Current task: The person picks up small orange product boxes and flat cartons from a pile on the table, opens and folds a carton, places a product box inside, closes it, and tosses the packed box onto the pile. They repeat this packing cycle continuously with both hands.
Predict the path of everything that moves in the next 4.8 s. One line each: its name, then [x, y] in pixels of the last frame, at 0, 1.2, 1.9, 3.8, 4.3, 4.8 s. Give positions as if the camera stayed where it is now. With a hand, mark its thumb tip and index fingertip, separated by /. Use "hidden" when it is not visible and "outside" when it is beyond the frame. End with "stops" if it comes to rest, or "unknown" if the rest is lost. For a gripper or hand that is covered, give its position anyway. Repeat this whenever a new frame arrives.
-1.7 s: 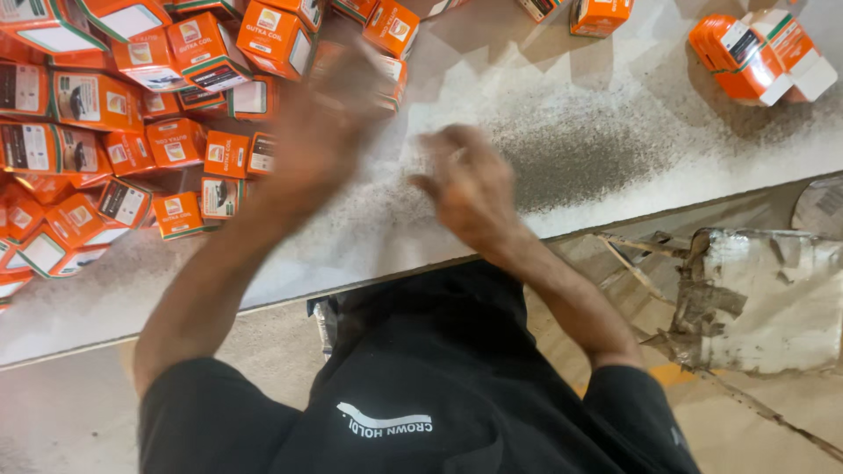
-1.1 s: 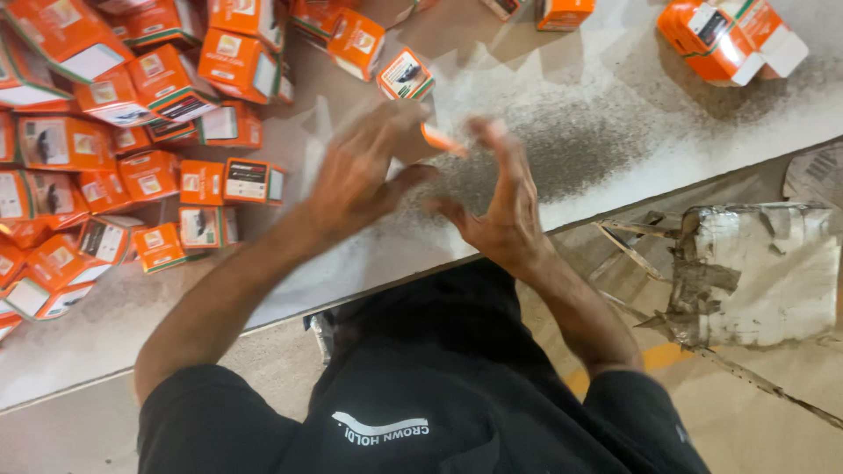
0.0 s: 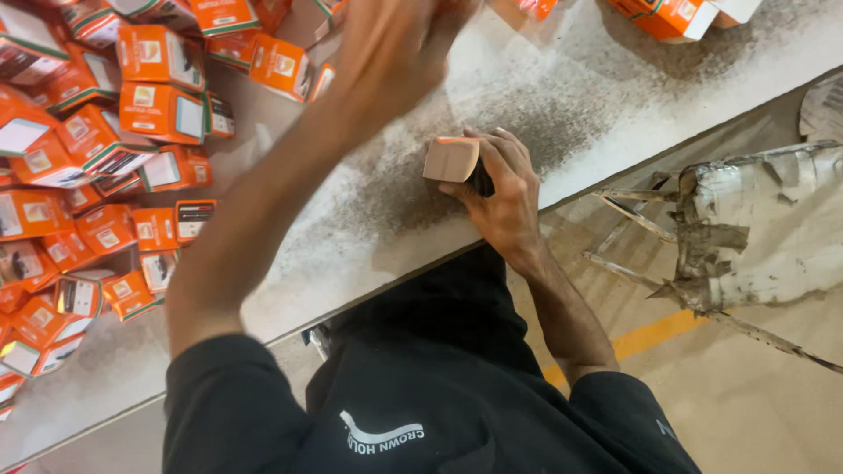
orange carton: [450, 159] [401, 170] [400, 177] hidden hidden hidden
orange carton: hidden hidden hidden hidden [601, 69] [475, 135]
orange and green packet: hidden [529, 8] [529, 8] [529, 8] [529, 8] [481, 47]
small closed orange box: [455, 2] [455, 2] [455, 2] [432, 84] [319, 58] [319, 58]
left hand: [434, 55]/outside [397, 167]/[384, 146] [388, 178]/[397, 154] unknown
right hand: [441, 183]/[461, 138] [400, 203]/[419, 151] [406, 203]/[405, 176] [428, 101]/[479, 28] [549, 105]/[596, 62] [471, 169]/[499, 121]

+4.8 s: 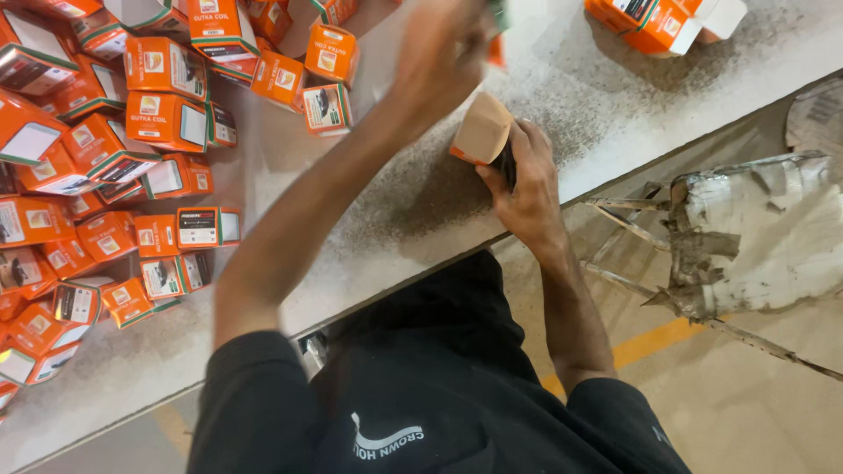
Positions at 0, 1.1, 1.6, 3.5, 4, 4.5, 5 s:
orange carton: [481, 132] [409, 164] [407, 170] hidden hidden hidden hidden
orange carton: hidden hidden hidden hidden [480, 144] [465, 152] [437, 173]
orange and green packet: [494, 36] [405, 168] [397, 174] hidden hidden hidden hidden
left hand: [498, 13]/outside [411, 164]/[408, 147] [379, 169]/[411, 150] unknown
right hand: [477, 166]/[505, 118] [424, 197]/[436, 146] [429, 196]/[413, 154] [420, 187]/[453, 119] [464, 160]/[499, 112] [456, 178]/[478, 129] [437, 202]/[437, 159]

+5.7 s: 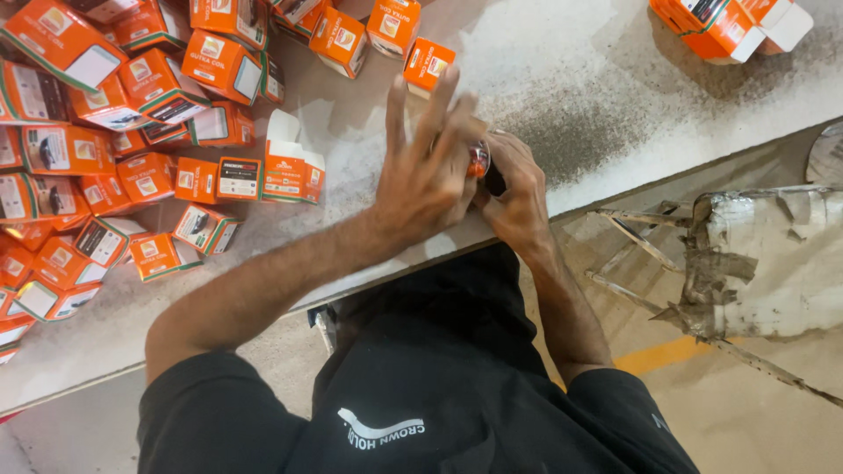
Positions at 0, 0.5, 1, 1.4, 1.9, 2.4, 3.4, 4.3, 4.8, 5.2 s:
orange carton: [474, 158] [468, 149] [459, 153] [456, 154] [454, 150] [455, 157] [466, 162] hidden hidden hidden
orange carton: hidden hidden hidden hidden hidden hidden hidden [534, 110] [510, 148] [508, 138]
orange and green packet: [476, 162] [471, 163] [457, 159] [447, 153] [445, 154] hidden hidden hidden hidden hidden
left hand: [470, 180]/[468, 137] [463, 156]/[455, 130] [464, 155]/[457, 131] [455, 165]/[452, 132] [446, 167]/[450, 132] [458, 156]/[453, 142] [447, 198]/[450, 182] [502, 133]/[541, 99] unknown
right hand: [467, 187]/[477, 135] [453, 186]/[478, 135] [451, 187]/[470, 138] [449, 188]/[478, 134] [459, 182]/[465, 143] [452, 181]/[470, 156] [469, 178]/[496, 157] [502, 150]/[557, 95] [496, 165]/[542, 122] [494, 166]/[539, 119]

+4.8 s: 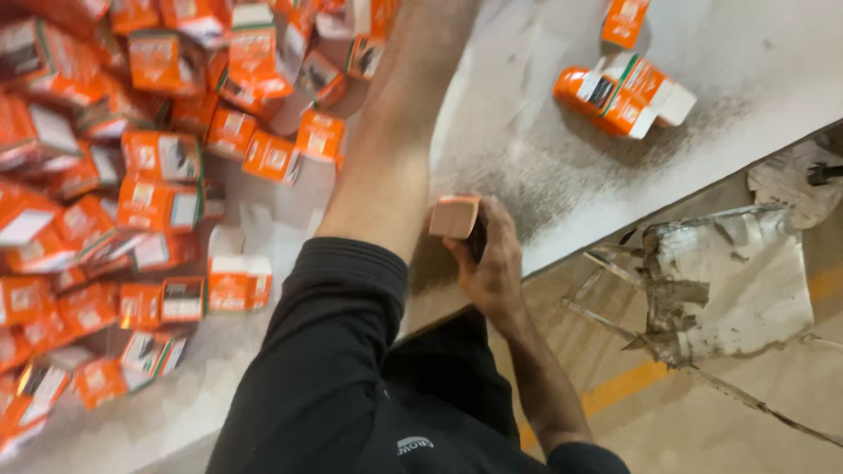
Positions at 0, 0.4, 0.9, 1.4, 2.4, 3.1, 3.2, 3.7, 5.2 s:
orange carton: [454, 217] [453, 206] [466, 193] [453, 218] [398, 248] [396, 245] [392, 247] [397, 260] hidden
orange and green packet: hidden hidden [474, 113] [485, 118] [402, 263] [390, 254] hidden hidden hidden
right hand: [445, 232]/[479, 193] [444, 232]/[477, 189] [450, 217]/[495, 175] [445, 242]/[481, 200] [403, 267]/[410, 229] [409, 267]/[393, 240] [409, 266]/[389, 244] [414, 262]/[418, 247] [412, 260]/[453, 210]

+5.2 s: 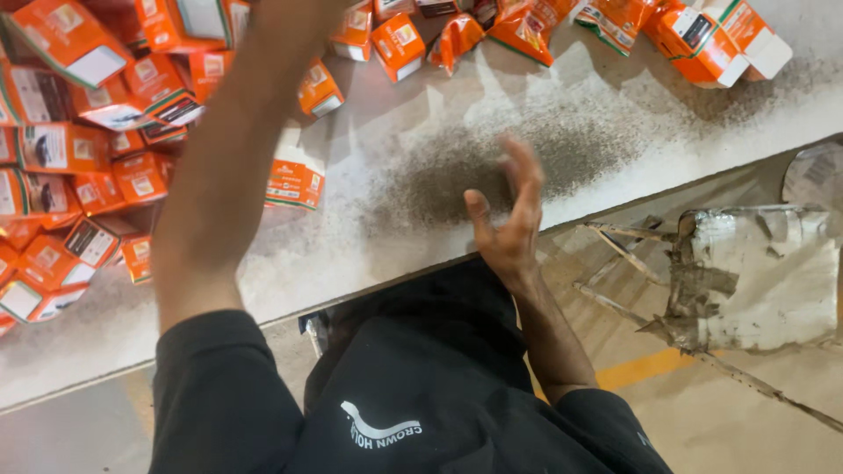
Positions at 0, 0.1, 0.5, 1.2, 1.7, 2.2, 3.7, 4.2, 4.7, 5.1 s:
orange carton: hidden [486, 98] [491, 167] [461, 182] [455, 189] [450, 185] hidden hidden hidden hidden
orange carton: [295, 175] [295, 175] [295, 175] [295, 175] [295, 175] [295, 175] hidden [498, 178] [509, 174] [461, 183]
orange and green packet: [456, 42] [457, 36] [462, 15] [472, 184] [455, 198] hidden hidden hidden hidden hidden
orange and green packet: hidden hidden hidden hidden hidden hidden hidden hidden [508, 34] [463, 220]
right hand: [463, 192]/[518, 142] [481, 188]/[551, 139] [477, 196]/[514, 150] [460, 209]/[467, 167] [445, 216]/[459, 165] [444, 210]/[458, 177] [448, 208]/[509, 152] [461, 216]/[492, 155] [477, 204]/[501, 157] [459, 209]/[466, 168]

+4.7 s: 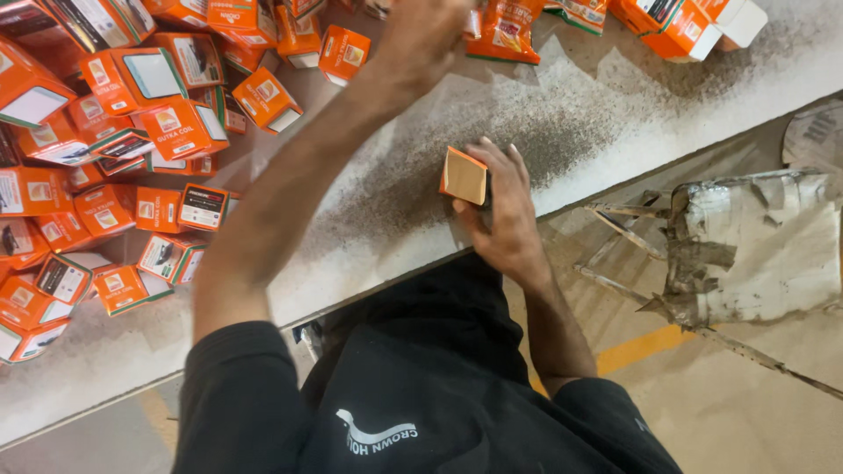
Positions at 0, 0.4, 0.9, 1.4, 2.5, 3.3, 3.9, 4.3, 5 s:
orange carton: [464, 176] [429, 189] [433, 184] [427, 181] [432, 187] hidden hidden hidden hidden
orange carton: hidden hidden hidden hidden hidden hidden [509, 186] [466, 177] [440, 195]
orange and green packet: [472, 21] [436, 220] [439, 191] [429, 184] hidden hidden hidden hidden hidden
orange and green packet: [507, 30] [507, 30] [507, 30] [507, 30] [507, 30] [507, 30] [507, 30] [522, 42] [424, 196]
left hand: [456, 31]/[472, 10] [421, 228]/[417, 223] [428, 196]/[423, 175] [425, 175]/[421, 163] [425, 208]/[429, 190] [272, 90]/[259, 69] [472, 165]/[496, 157] [513, 39]/[524, 16] [423, 197]/[443, 178]
right hand: [455, 200]/[473, 151] [437, 206]/[439, 164] [425, 216]/[431, 164] [423, 210]/[446, 164] [439, 200]/[469, 169] [415, 206]/[471, 139] [514, 203]/[507, 154] [461, 207]/[488, 146] [435, 208]/[438, 156]

